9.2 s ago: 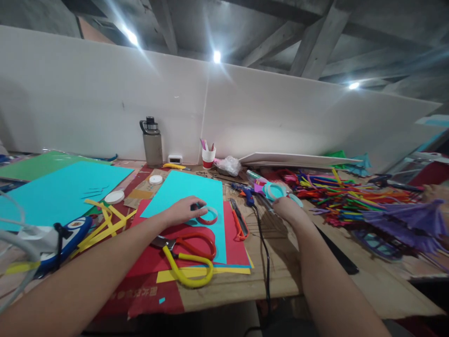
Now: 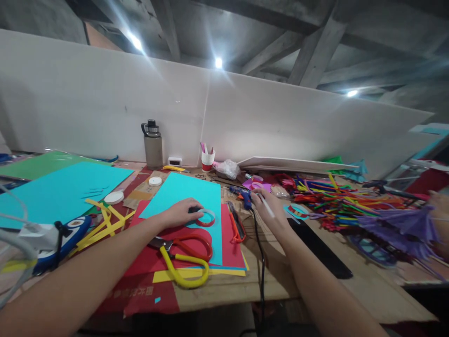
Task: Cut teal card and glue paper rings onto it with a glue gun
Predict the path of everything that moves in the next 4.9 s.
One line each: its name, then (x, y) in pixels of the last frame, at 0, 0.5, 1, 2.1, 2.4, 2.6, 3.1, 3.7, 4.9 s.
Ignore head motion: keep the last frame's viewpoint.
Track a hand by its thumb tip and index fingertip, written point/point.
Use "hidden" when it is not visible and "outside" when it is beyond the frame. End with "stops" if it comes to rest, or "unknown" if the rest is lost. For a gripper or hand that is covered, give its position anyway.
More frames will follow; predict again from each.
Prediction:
blue hot glue gun: (246, 197) (243, 194) (241, 178) (203, 178) (207, 180) (210, 183) (212, 189) (216, 191) (241, 195)
long white glue stick: (267, 206) (244, 204) (244, 193) (265, 208) (276, 196) (275, 196) (271, 190) (271, 202) (303, 176)
left hand: (205, 215)/(206, 211) (205, 214)/(205, 211) (212, 205)/(214, 203) (205, 190)/(208, 190) (207, 195)/(211, 194) (210, 197)/(214, 196) (218, 208)/(219, 206) (222, 211)/(223, 209) (205, 220)/(212, 197)
right hand: (251, 194)/(251, 194) (247, 202)/(247, 198) (240, 185)/(243, 178) (241, 185)/(234, 184) (250, 181)/(244, 182) (250, 180)/(245, 182) (249, 179)/(244, 184) (222, 190)/(222, 187) (239, 203)/(243, 209)

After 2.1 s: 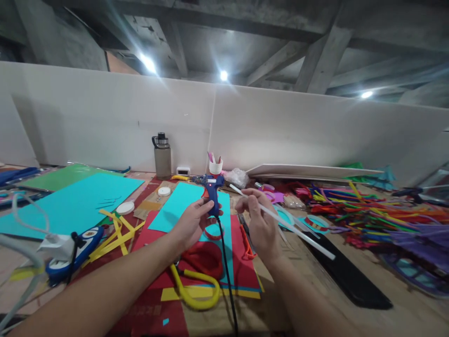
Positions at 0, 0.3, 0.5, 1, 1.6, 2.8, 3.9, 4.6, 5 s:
blue hot glue gun: (212, 188) (216, 190) (219, 193) (222, 200) (226, 202) (252, 206) (253, 210) (256, 203) (255, 204)
long white glue stick: (279, 221) (290, 209) (289, 208) (284, 201) (285, 215) (319, 186) (317, 185) (322, 186) (322, 187)
left hand: (214, 201)/(217, 200) (216, 206)/(221, 205) (219, 209)/(223, 207) (228, 220)/(229, 218) (232, 223)/(233, 221) (215, 232)/(221, 208) (218, 238)/(220, 213) (220, 240)/(221, 212) (218, 241)/(224, 214)
right hand: (251, 196)/(244, 194) (261, 192)/(255, 192) (261, 191)/(255, 192) (259, 190)/(254, 194) (232, 201)/(232, 198) (250, 215)/(255, 221) (253, 217)/(255, 222) (256, 213)/(258, 217) (255, 214)/(256, 216)

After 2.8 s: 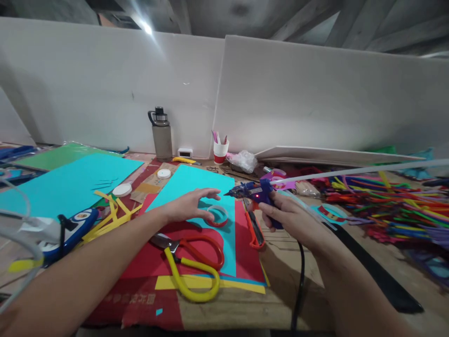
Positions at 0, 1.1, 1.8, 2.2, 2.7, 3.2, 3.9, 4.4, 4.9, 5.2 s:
blue hot glue gun: (260, 192) (261, 196) (265, 189) (265, 190) (255, 198) (252, 200) (247, 204) stops
long white glue stick: (358, 170) (354, 169) (362, 170) (361, 171) (348, 172) (343, 173) (337, 175) stops
left hand: (215, 220)/(223, 193) (219, 225)/(221, 198) stops
right hand: (257, 202)/(262, 209) (260, 205)/(262, 210) (265, 201)/(266, 205) (264, 202)/(264, 204) (255, 209)/(260, 213) (253, 211)/(258, 217) (250, 214)/(248, 216) (250, 214)/(248, 214) (251, 213)/(246, 208) (250, 213)/(244, 209)

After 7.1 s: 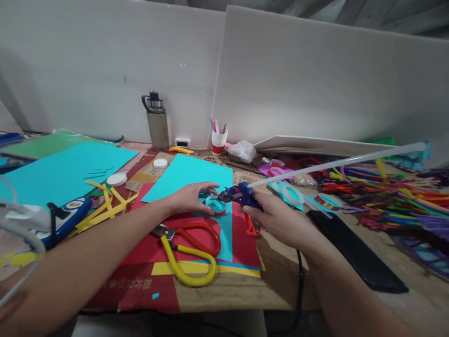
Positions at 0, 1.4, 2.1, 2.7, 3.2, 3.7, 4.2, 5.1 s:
blue hot glue gun: (241, 195) (237, 197) (236, 199) (235, 199) (236, 199) (235, 198) (235, 199) (231, 199)
long white glue stick: (333, 165) (327, 175) (329, 184) (326, 187) (328, 189) (330, 189) (328, 194) (327, 204)
right hand: (244, 204)/(245, 208) (241, 205)/(240, 206) (240, 207)/(237, 205) (241, 210)/(236, 206) (242, 210)/(236, 206) (241, 211)/(236, 208) (241, 209)/(235, 203) (236, 208)/(233, 205)

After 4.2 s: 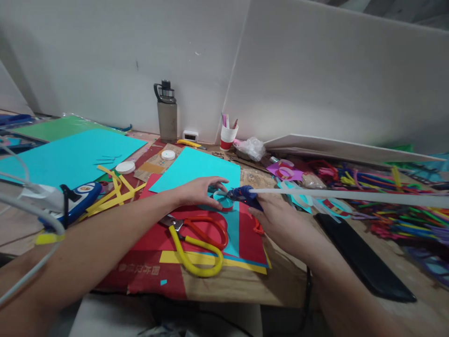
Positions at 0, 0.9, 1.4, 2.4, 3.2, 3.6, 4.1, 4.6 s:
long white glue stick: (347, 196) (345, 207) (344, 208) (338, 211) (342, 216) (350, 217) (349, 217) (349, 207)

